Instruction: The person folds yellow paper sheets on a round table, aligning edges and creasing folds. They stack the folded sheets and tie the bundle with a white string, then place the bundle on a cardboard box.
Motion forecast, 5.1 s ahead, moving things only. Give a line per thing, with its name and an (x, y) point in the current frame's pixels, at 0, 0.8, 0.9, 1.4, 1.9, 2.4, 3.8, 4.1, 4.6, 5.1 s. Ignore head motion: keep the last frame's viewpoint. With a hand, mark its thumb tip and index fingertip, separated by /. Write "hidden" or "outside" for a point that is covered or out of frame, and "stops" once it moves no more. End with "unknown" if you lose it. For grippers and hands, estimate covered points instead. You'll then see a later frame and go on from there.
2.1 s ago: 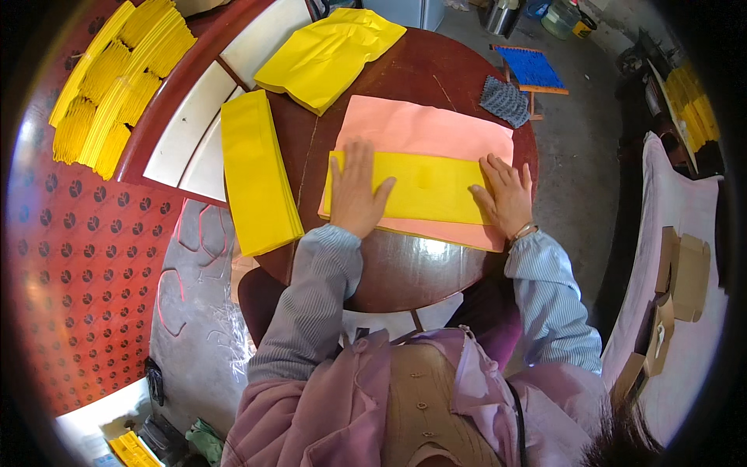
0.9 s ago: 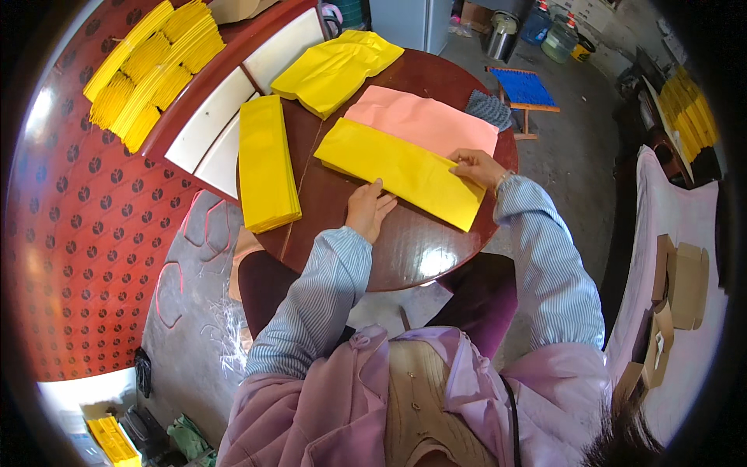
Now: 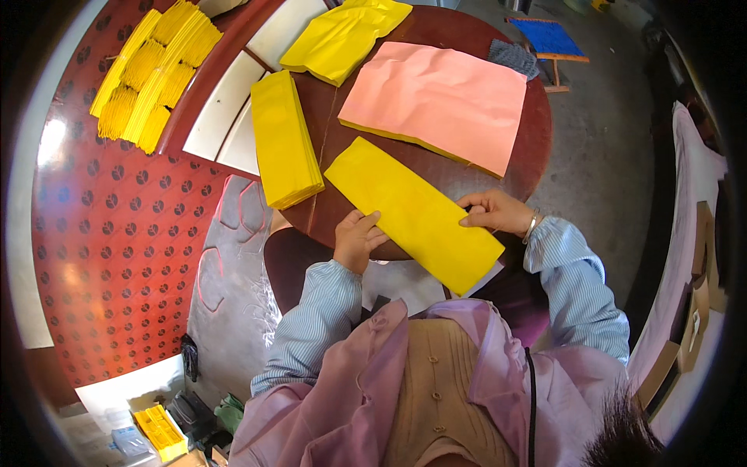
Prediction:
folded yellow paper sheet: (413, 215) (423, 202) (422, 201) (404, 211) (404, 225) (328, 182) (301, 134) (295, 136) (286, 130) (286, 130)
left hand: (374, 211)/(379, 210) (383, 183)/(368, 147) (383, 176)/(370, 141) (375, 228)/(369, 216) (399, 235)/(397, 222) (327, 190)/(319, 164) (276, 109)/(272, 115) (276, 114)/(260, 105) (327, 146)/(296, 118) (331, 150)/(304, 117)
right hand: (461, 221)/(451, 216) (465, 200)/(467, 202) (463, 200)/(465, 202) (448, 217)/(437, 215) (418, 202)/(413, 201) (361, 169)/(354, 161) (313, 121)/(313, 121) (310, 121)/(313, 121) (300, 110)/(299, 99) (280, 87)/(279, 83)

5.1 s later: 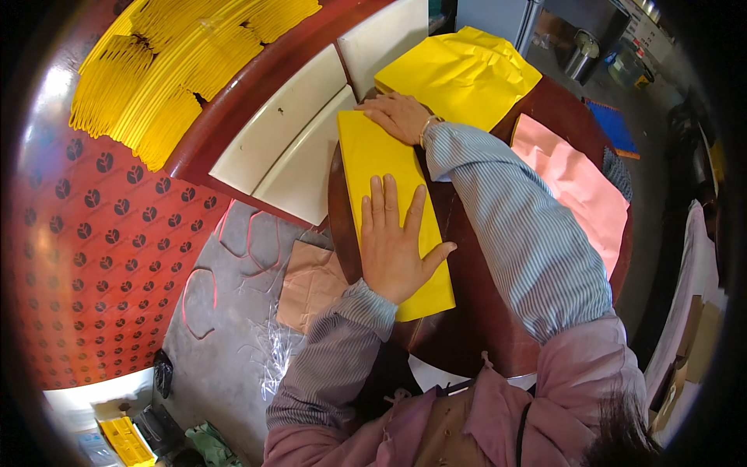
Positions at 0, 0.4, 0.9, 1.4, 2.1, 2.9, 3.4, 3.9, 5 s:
stack of folded yellow paper: (393, 212) (393, 212) (393, 212) (391, 204) (389, 199) (378, 199) (375, 201) (373, 199) (364, 199)
left hand: (447, 242)/(421, 185) (421, 216)/(400, 168) (430, 297)/(417, 257) (411, 291)/(396, 252) (392, 289)/(374, 252) (362, 285)/(346, 248) (367, 289)/(352, 249) (363, 285)/(344, 250) (350, 285)/(330, 251)
right hand: (366, 115)/(358, 106) (446, 183)/(435, 159) (460, 290)/(452, 266) (444, 309)/(440, 286) (428, 312)/(429, 297) (424, 314)/(418, 295) (413, 322)/(406, 291) (422, 317)/(414, 293) (403, 334)/(403, 294)

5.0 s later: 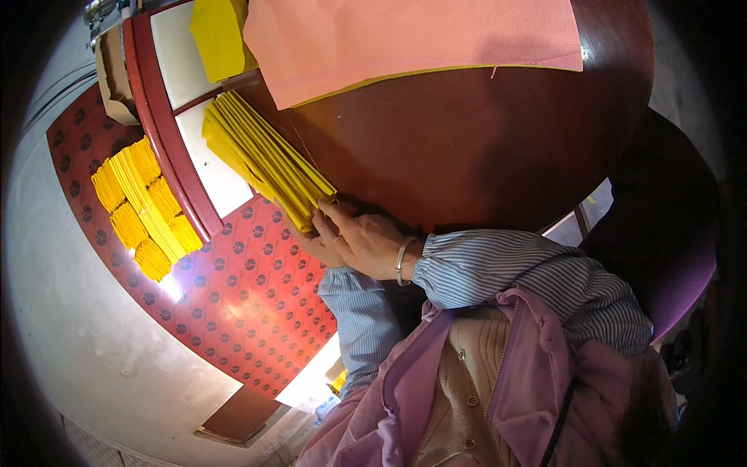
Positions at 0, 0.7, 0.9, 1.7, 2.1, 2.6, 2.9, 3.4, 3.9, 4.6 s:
stack of folded yellow paper: (267, 159) (264, 161) (264, 161) (331, 164) (370, 199) (384, 217) (385, 229) (390, 222) (282, 246) (260, 198)
left hand: (312, 212)/(284, 202) (310, 213)/(268, 209) (263, 191)/(261, 176) (314, 187)/(317, 156) (372, 226)/(365, 210) (395, 234)/(407, 216) (392, 237)/(410, 215) (399, 231)/(416, 203) (307, 253)/(280, 205) (335, 225)/(260, 200)
right hand: (331, 241)/(314, 210) (324, 166)/(315, 135) (284, 140)/(292, 103) (313, 138)/(311, 95) (376, 177)/(369, 121) (396, 221)/(408, 156) (397, 263)/(438, 164) (392, 252)/(414, 185) (346, 278)/(296, 203) (348, 224)/(302, 157)

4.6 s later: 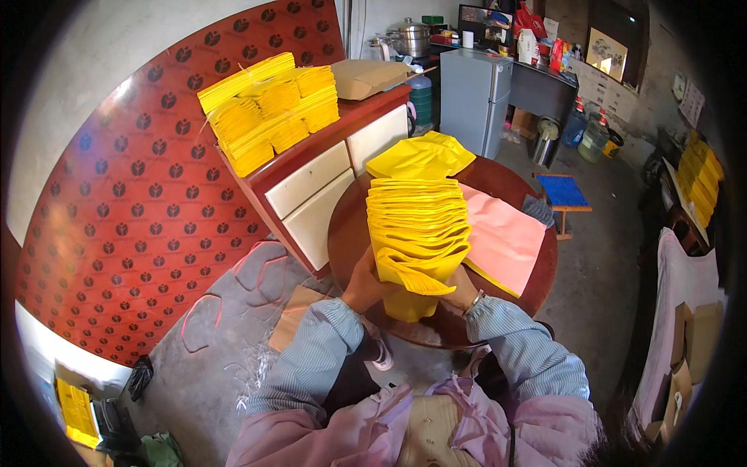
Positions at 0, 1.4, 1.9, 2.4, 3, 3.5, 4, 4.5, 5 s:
stack of folded yellow paper: (417, 239) (388, 273) (384, 267) (389, 263) (378, 263) (392, 248) (376, 263) (358, 279) (354, 286)
left hand: (407, 284)/(396, 238) (392, 235)/(388, 211) (389, 230)/(384, 209) (396, 223)/(389, 202) (341, 423)/(336, 425) (325, 420)/(321, 421) (319, 407)/(318, 403) (253, 393)/(250, 390) (307, 362)/(304, 347)
right hand: (415, 288)/(419, 251) (392, 274)/(400, 254) (380, 318)/(375, 285) (389, 317)/(381, 287) (403, 305)/(399, 276) (419, 298)/(420, 265) (392, 304)/(397, 274) (381, 301)/(379, 273) (352, 375)/(348, 376)

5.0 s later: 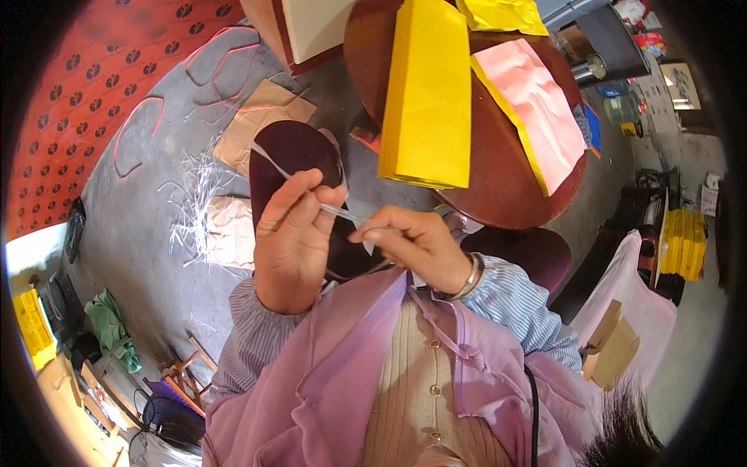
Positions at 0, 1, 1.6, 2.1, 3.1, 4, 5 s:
white string: (336, 211) (330, 143) (326, 132) (452, 142) (471, 103) (426, 29) (426, 49)
left hand: (300, 205)/(301, 176) (374, 127)/(386, 140) (387, 140)/(397, 143) (354, 127)/(369, 135) (320, 31)/(309, 19) (415, 35)/(426, 35) (408, 46)/(411, 50)
right hand: (368, 236)/(357, 233) (445, 185)/(447, 176) (446, 181)/(448, 176) (455, 143)/(455, 135) (501, 106)/(499, 98) (443, 35)/(441, 32) (439, 32)/(439, 30)

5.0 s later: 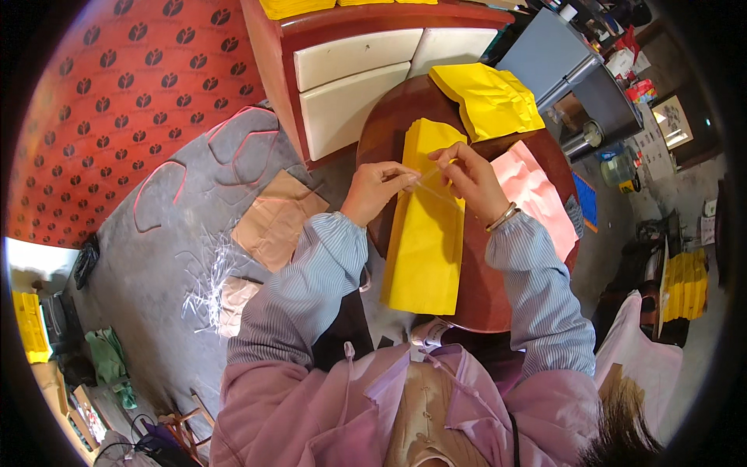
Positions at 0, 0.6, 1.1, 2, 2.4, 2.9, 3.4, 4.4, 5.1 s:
white string: (427, 179) (420, 179) (420, 190) (414, 187) (412, 182) stops
left hand: (412, 175)/(415, 177) (410, 176)/(410, 171) (413, 197)/(413, 189) (410, 196)/(399, 178) (401, 186)/(402, 172) (410, 194)/(406, 185) (404, 182)/(405, 177) (411, 198)/(413, 194) (410, 195)/(408, 189)
right hand: (440, 164)/(440, 161) (429, 193)/(429, 185) (424, 190)/(430, 183) (421, 188)/(420, 184) (421, 184)/(424, 181) (417, 184)/(421, 180) (416, 184)/(420, 177) (415, 184)/(417, 176) (411, 187)/(413, 180)

